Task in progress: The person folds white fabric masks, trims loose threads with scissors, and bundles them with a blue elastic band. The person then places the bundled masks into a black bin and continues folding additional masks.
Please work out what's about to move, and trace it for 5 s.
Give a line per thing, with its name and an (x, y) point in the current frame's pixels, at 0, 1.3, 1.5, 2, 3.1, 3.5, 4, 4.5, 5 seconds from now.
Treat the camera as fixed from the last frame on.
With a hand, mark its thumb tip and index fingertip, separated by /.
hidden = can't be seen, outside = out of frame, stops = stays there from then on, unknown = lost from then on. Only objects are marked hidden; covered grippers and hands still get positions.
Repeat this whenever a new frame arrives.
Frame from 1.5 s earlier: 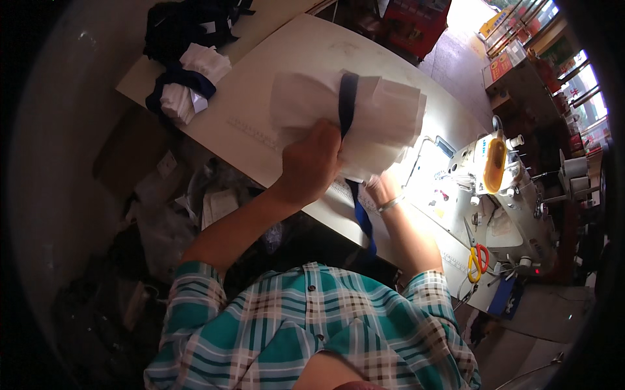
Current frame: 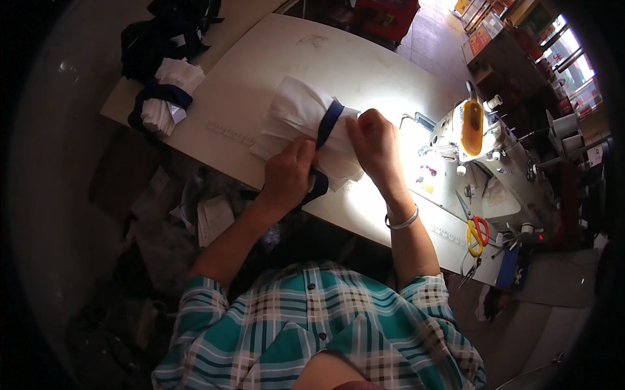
bundle of white fabric pieces: (314, 135) (316, 149) (319, 151) (315, 152) (294, 149) (309, 151) (319, 143) (330, 146) (335, 150)
navy blue fabric strip: (328, 125) (315, 129) (282, 164) (263, 157) (307, 147) (315, 152) (325, 118) (335, 130) (340, 142)
left hand: (312, 157)/(311, 153) (300, 136)/(297, 146) (291, 139)/(292, 144) (292, 156)/(293, 133) (302, 198)/(287, 211) (281, 178)/(270, 193) (291, 128)/(295, 143) (305, 136)/(280, 145) (339, 158)/(338, 125)
right hand: (346, 117)/(360, 130) (287, 90)/(299, 88) (293, 146)/(280, 131) (277, 130)/(268, 125) (294, 81)/(296, 81) (314, 94)/(308, 105) (363, 87)/(347, 104) (401, 103)/(387, 120) (386, 96)/(379, 111)

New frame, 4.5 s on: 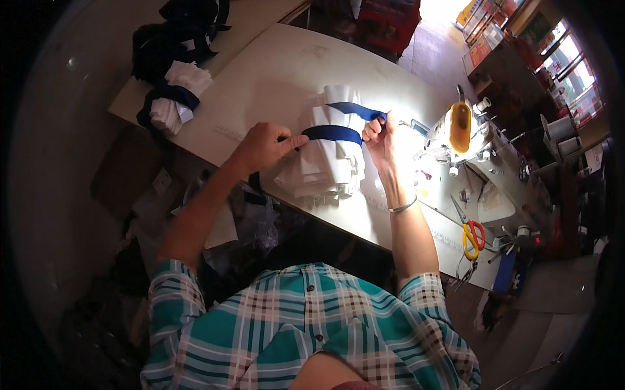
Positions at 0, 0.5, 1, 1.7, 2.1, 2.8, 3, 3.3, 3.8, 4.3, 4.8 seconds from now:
bundle of white fabric pieces: (327, 148) (331, 152) (327, 180) (304, 163) (303, 163) (310, 160) (310, 158) (310, 168) (318, 153) (310, 163) (305, 160)
navy blue fabric strip: (332, 134) (336, 144) (325, 117) (301, 147) (303, 141) (315, 144) (315, 142) (321, 147) (326, 148) (310, 161) (307, 168)
left hand: (303, 138)/(280, 147) (335, 158)/(334, 128) (348, 146)/(336, 143) (349, 101)/(334, 82) (469, 102)/(467, 63) (334, 56)/(334, 55) (350, 58)/(359, 19) (340, 123)/(328, 118) (284, 135)/(287, 166) (237, 173)/(244, 202) (263, 145)/(266, 155)
right hand: (395, 109)/(382, 125) (380, 102)/(373, 116) (339, 109)/(335, 121) (320, 138)/(325, 122) (336, 108)/(320, 117) (371, 99)/(340, 113) (374, 102)/(343, 114) (375, 105)/(347, 117) (374, 104)/(367, 123) (383, 96)/(372, 113) (321, 108)/(309, 119)

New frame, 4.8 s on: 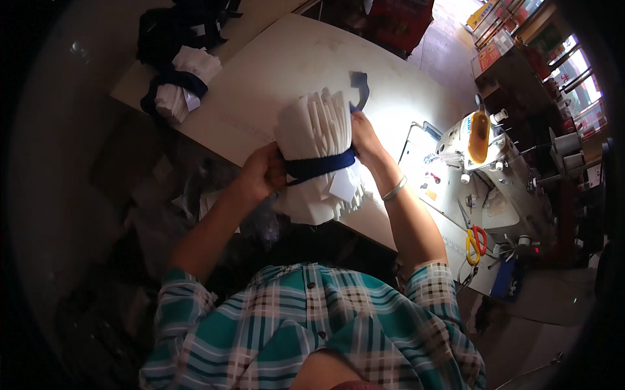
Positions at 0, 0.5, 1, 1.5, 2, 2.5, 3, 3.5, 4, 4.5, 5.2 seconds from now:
bundle of white fabric pieces: (318, 156) (337, 150) (350, 166) (333, 164) (337, 158) (336, 157) (326, 155) (331, 149) (330, 151) (331, 157) (324, 154)
navy blue fabric strip: (320, 165) (340, 132) (342, 147) (336, 140) (337, 137) (341, 136) (324, 134) (333, 131) (333, 133) (345, 137) (329, 131)
left hand: (276, 138)/(279, 149) (330, 113)/(319, 124) (330, 97)/(332, 114) (365, 85)/(362, 90) (298, 125)/(293, 113) (340, 113)/(332, 113) (335, 108)/(327, 126) (282, 119)/(274, 119) (308, 91)/(290, 115) (349, 119)/(349, 107) (334, 117)/(330, 120)
right hand: (338, 104)/(325, 114) (370, 97)/(367, 118) (337, 113)/(338, 115) (343, 95)/(338, 126) (359, 100)/(352, 120) (354, 116)/(354, 124) (342, 133)/(339, 119) (380, 136)/(387, 152) (365, 110)/(345, 112) (342, 109)/(338, 118) (343, 130)/(339, 119)

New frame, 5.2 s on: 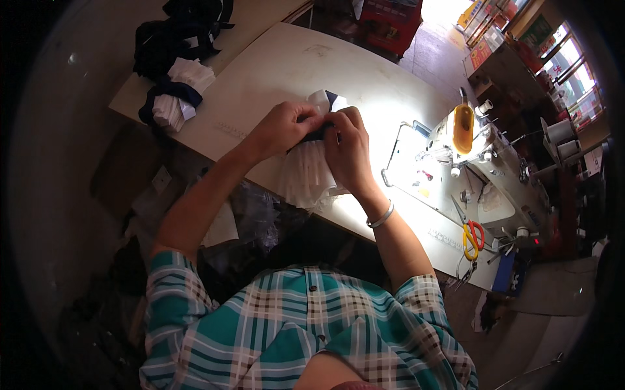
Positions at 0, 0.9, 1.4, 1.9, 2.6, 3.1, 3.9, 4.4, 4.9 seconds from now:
bundle of white fabric pieces: (312, 156) (311, 157) (315, 155) (310, 166) (441, 356) (439, 389) (414, 381) hidden hidden
navy blue fabric strip: (316, 134) (311, 135) (315, 135) (297, 145) (443, 356) (438, 388) (416, 384) hidden hidden
navy blue fabric strip: (181, 91) (181, 91) (181, 91) (181, 91) (181, 91) (181, 91) (181, 91) (181, 91) (164, 90)
left hand: (320, 119)/(317, 123) (321, 115)/(321, 127) (290, 115)/(281, 105) (287, 172)/(270, 145) (387, 355)/(424, 357) outside (433, 360)/(465, 347) (407, 306)/(440, 284) (215, 108)/(204, 78)
right hand: (330, 132)/(326, 121) (322, 134)/(328, 133) (360, 157)/(361, 168) (318, 163)/(321, 158) (440, 365)/(444, 356) (436, 385)/outside (408, 387)/outside (424, 308)/(425, 306) (414, 245)/(418, 236)

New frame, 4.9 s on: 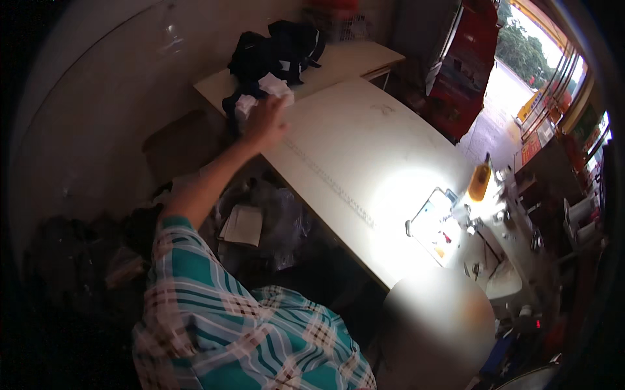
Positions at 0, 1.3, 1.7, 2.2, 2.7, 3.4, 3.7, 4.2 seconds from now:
bundle of white fabric pieces: (264, 97) (366, 174) (367, 178) (365, 181) (365, 181) (370, 181) (355, 151) (362, 162)
navy blue fabric strip: (252, 91) (380, 164) (392, 172) (386, 176) (386, 177) (401, 155) (410, 153) (377, 159)
navy blue fabric strip: hidden (306, 141) (293, 137) (292, 143) (254, 122) (271, 106) stops
left hand: (286, 124)/(286, 96) (310, 108)/(299, 117) (362, 191)/(373, 148) (310, 156)/(306, 132) (237, 84)/(253, 86) (362, 183)/(366, 142) (339, 149)/(357, 122) (343, 161)/(364, 134)
right hand: (416, 309)/(423, 302) (401, 195)/(402, 193) (417, 195)/(415, 200) (405, 211)/(398, 220) (406, 211)/(398, 220) (418, 198)/(417, 188) (510, 241)/(502, 240) (377, 171)/(378, 168)

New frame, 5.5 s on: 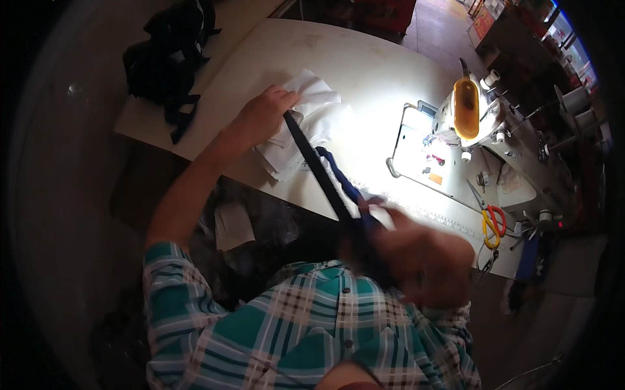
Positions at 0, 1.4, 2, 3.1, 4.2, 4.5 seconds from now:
bundle of white fabric pieces: (298, 125) (277, 116) (268, 117) (273, 116) stops
navy blue fabric strip: (332, 190) (270, 177) stops
single white fabric piece: hidden hidden hidden (292, 107) (385, 182) (385, 182)
left hand: (283, 113)/(295, 101) (241, 118)/(257, 92) (240, 110)/(241, 95) (292, 118)/(287, 110) (401, 157)/(401, 149) (402, 152)/(397, 146)
right hand: (387, 302)/(372, 289) (288, 153)/(314, 120) (292, 123)/(293, 95) (408, 221)/(410, 200) (428, 179)/(419, 168) (421, 183)/(411, 174)

